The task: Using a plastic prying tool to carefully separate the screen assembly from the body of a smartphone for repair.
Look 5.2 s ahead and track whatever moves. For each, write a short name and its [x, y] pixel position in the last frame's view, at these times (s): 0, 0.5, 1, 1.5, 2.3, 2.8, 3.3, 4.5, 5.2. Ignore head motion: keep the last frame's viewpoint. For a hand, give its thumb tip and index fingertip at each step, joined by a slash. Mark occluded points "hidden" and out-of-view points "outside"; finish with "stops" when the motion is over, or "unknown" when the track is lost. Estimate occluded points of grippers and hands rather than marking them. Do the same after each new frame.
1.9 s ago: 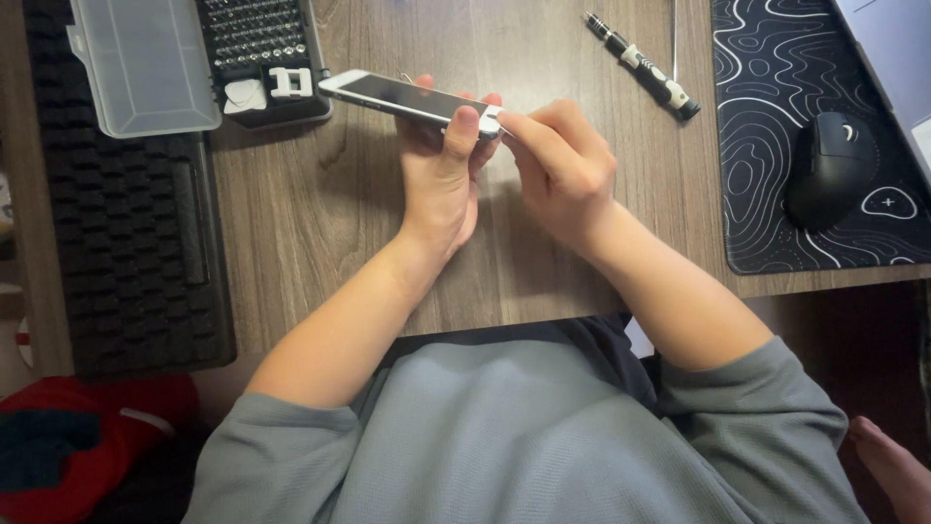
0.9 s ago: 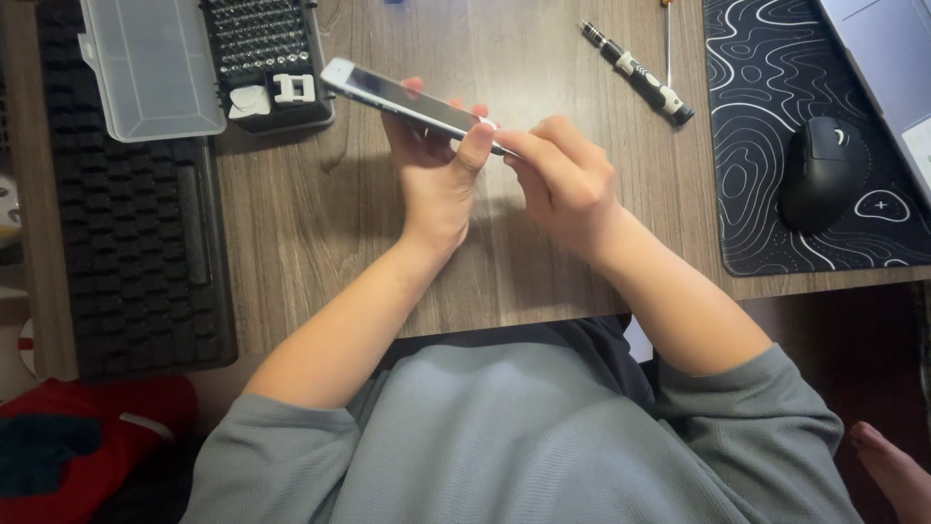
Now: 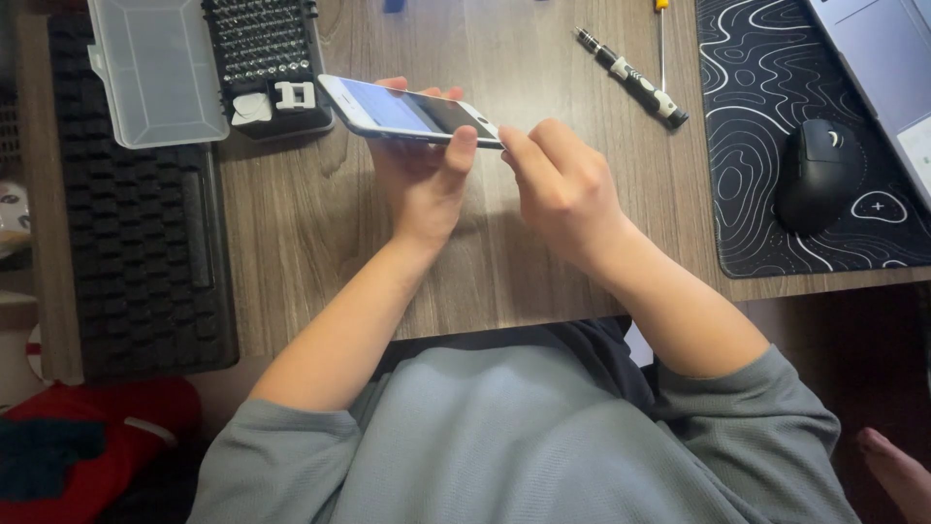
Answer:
white smartphone: [412, 112] [420, 116] [413, 121] [413, 113] [445, 135] [414, 100] [419, 104] [420, 107] [424, 119]
white plastic prying pick: hidden hidden hidden [504, 149] [521, 147] [533, 145] [561, 119] [543, 145] [538, 156]
left hand: [466, 133]/[402, 89] [488, 139]/[420, 96] [473, 138]/[406, 94] [448, 123]/[411, 91] [507, 154]/[433, 98] [461, 120]/[422, 68] [455, 121]/[431, 73] [477, 139]/[417, 71] [497, 147]/[408, 79]
right hand: [518, 140]/[506, 130] [518, 142]/[502, 137] [522, 137]/[507, 135] [518, 148]/[505, 136] [513, 149]/[517, 124] [542, 146]/[527, 139] [562, 112]/[557, 122] [541, 153]/[535, 147] [537, 152]/[528, 157]

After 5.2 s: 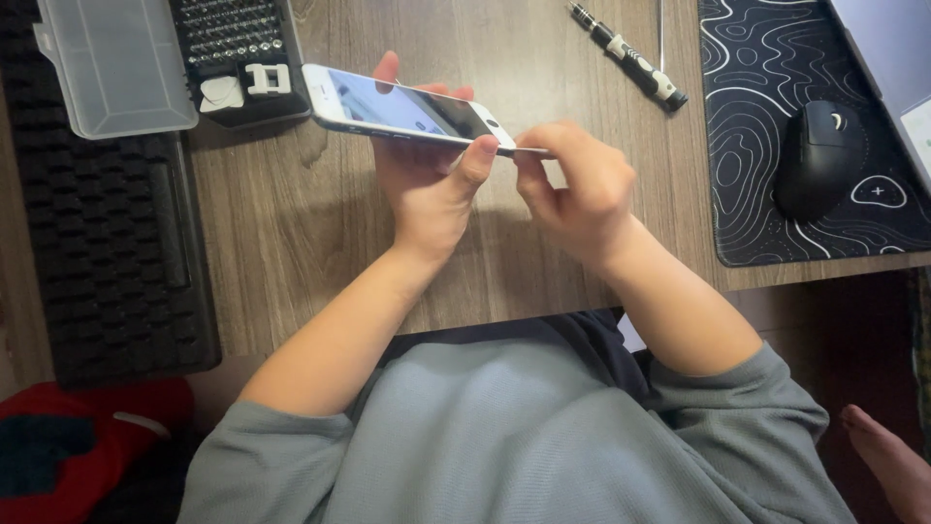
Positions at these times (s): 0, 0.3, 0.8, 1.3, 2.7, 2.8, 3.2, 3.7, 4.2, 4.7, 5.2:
white smartphone: [409, 111] [408, 120] [405, 120] [427, 117] [426, 113] [423, 115] [418, 116] [408, 134] [408, 130] [430, 136] [424, 126]
white plastic prying pick: [532, 150] [520, 163] [525, 163] [535, 186] [549, 184] [548, 185] [538, 178] [517, 180] [508, 174] [513, 170] [536, 173]
left hand: [488, 142]/[391, 66] [484, 142]/[401, 86] [468, 144]/[418, 86] [460, 138]/[462, 89] [503, 184]/[427, 50] [504, 184]/[424, 52] [503, 178]/[422, 67] [506, 146]/[409, 104] [501, 138]/[414, 104] [494, 143]/[434, 100] [485, 140]/[430, 90]
right hand: [531, 145]/[522, 151] [526, 153]/[516, 150] [524, 150]/[517, 149] [533, 162]/[524, 166] [536, 175]/[535, 176] [536, 173]/[536, 177] [532, 168]/[530, 173] [515, 165]/[509, 161] [509, 157]/[499, 154] [508, 156]/[504, 153] [527, 154]/[519, 153]

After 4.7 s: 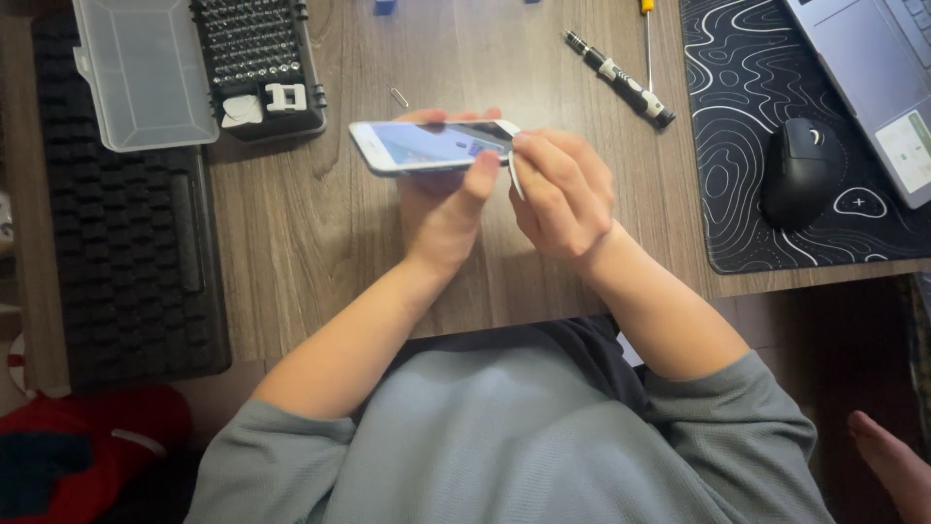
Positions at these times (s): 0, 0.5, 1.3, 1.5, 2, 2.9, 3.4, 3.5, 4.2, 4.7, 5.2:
white smartphone: [438, 146] [433, 136] [440, 142] [442, 140] [448, 142] [429, 130] [430, 142] [429, 141] [430, 120] [429, 120] [423, 137]
white plastic prying pick: [515, 175] [535, 177] [522, 185] [524, 180] [544, 168] [517, 169] [515, 173] [514, 174] [531, 158] [527, 161] [511, 169]
left hand: [497, 151]/[442, 114] [489, 148]/[438, 105] [493, 154]/[448, 114] [499, 152]/[452, 112] [490, 143]/[448, 116] [508, 148]/[431, 101] [508, 149]/[432, 119] [506, 148]/[431, 120] [495, 147]/[436, 90] [498, 149]/[431, 90] [501, 144]/[422, 115]
right hand: [510, 162]/[506, 159] [527, 159]/[520, 160] [517, 169]/[509, 170] [515, 167]/[511, 168] [538, 162]/[531, 157] [518, 159]/[514, 163] [512, 164]/[513, 159] [513, 163]/[512, 160] [531, 153]/[524, 157] [532, 151]/[527, 164] [510, 160]/[509, 158]

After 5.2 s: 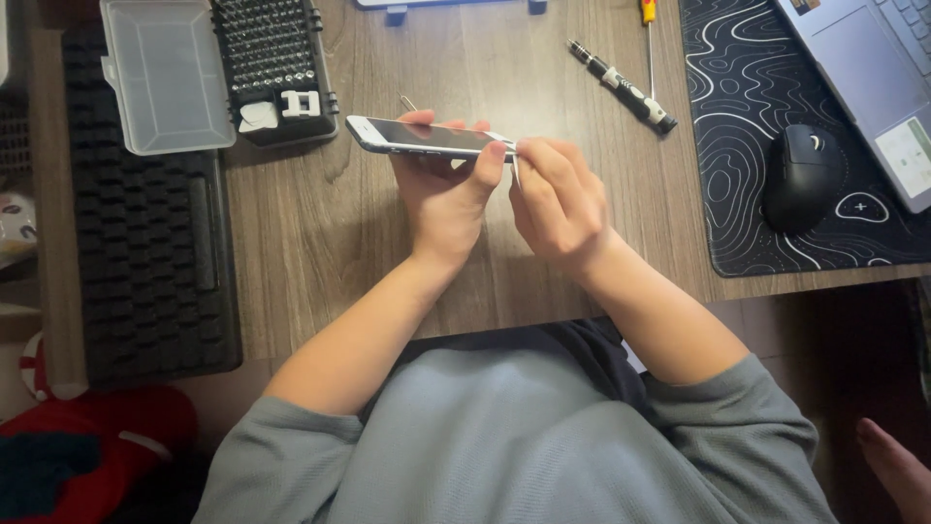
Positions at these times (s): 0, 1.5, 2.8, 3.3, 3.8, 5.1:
white smartphone: [431, 140] [426, 129] [440, 125] [459, 123] [438, 107] [443, 107]
white plastic prying pick: [515, 169] [528, 167] [528, 173] [527, 183] [502, 176] [525, 169]
left hand: [506, 145]/[430, 119] [475, 130]/[428, 105] [443, 136]/[464, 94] [422, 121]/[489, 102] [413, 107]/[472, 116] [400, 103]/[482, 107]
right hand: [514, 160]/[513, 158] [522, 156]/[520, 160] [537, 162]/[530, 161] [539, 171]/[520, 174] [515, 176]/[494, 169] [531, 152]/[534, 152]

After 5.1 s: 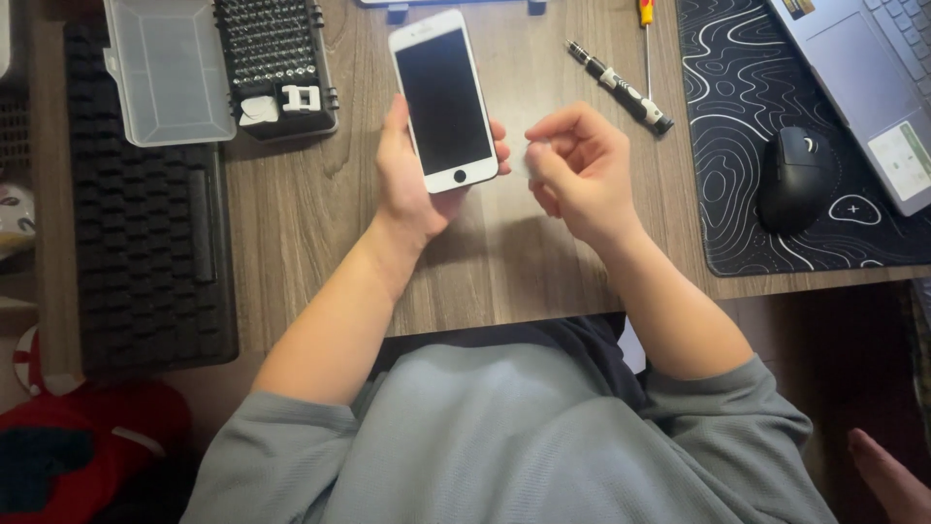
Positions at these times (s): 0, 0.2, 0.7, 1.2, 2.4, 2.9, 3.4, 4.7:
white smartphone: [444, 100] [438, 97] [439, 110] [422, 110] [409, 113] [452, 101] [479, 116] [492, 116]
white plastic prying pick: [524, 163] [522, 170] [522, 177] [522, 169] [508, 156] [522, 162] [534, 149] [621, 74]
left hand: [402, 96]/[483, 102] [395, 92]/[478, 75] [394, 103]/[486, 108] [383, 119]/[472, 105] [377, 133]/[464, 110] [410, 104]/[497, 122] [441, 110]/[528, 130] [458, 114]/[531, 124]
right hand: [530, 146]/[533, 146] [530, 152]/[532, 150] [524, 157]/[541, 160] [525, 151]/[540, 155] [514, 140]/[526, 142] [523, 133]/[530, 140] [535, 122]/[539, 123] [643, 54]/[646, 55]

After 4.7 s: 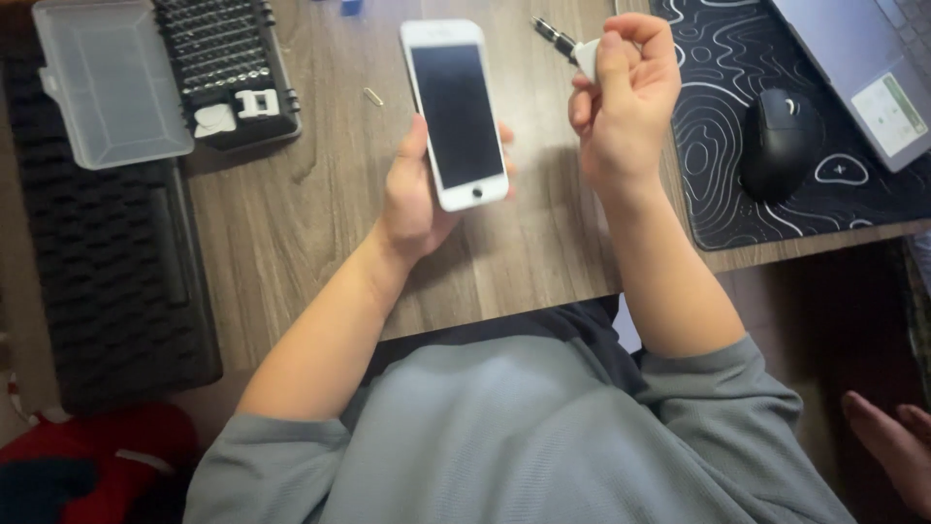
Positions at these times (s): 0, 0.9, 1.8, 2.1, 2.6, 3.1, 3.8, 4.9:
white smartphone: [455, 114] [404, 102] [416, 113] [420, 116] [422, 122] [462, 142] [423, 115] [425, 124]
white plastic prying pick: [588, 57] [500, 145] hidden hidden hidden [475, 159] hidden [483, 149]
left hand: [419, 115]/[498, 118] [445, 132]/[390, 69] [450, 122]/[375, 69] [455, 127]/[395, 84] [408, 110]/[403, 99] [471, 149]/[472, 118] [363, 105]/[396, 86] [374, 107]/[401, 102]
right hand: [609, 33]/[611, 35] [500, 136]/[500, 142] [494, 148]/[492, 161] [491, 150]/[489, 162] [491, 155]/[489, 164] [479, 156]/[473, 163] [492, 145]/[491, 157] [495, 149]/[488, 161]

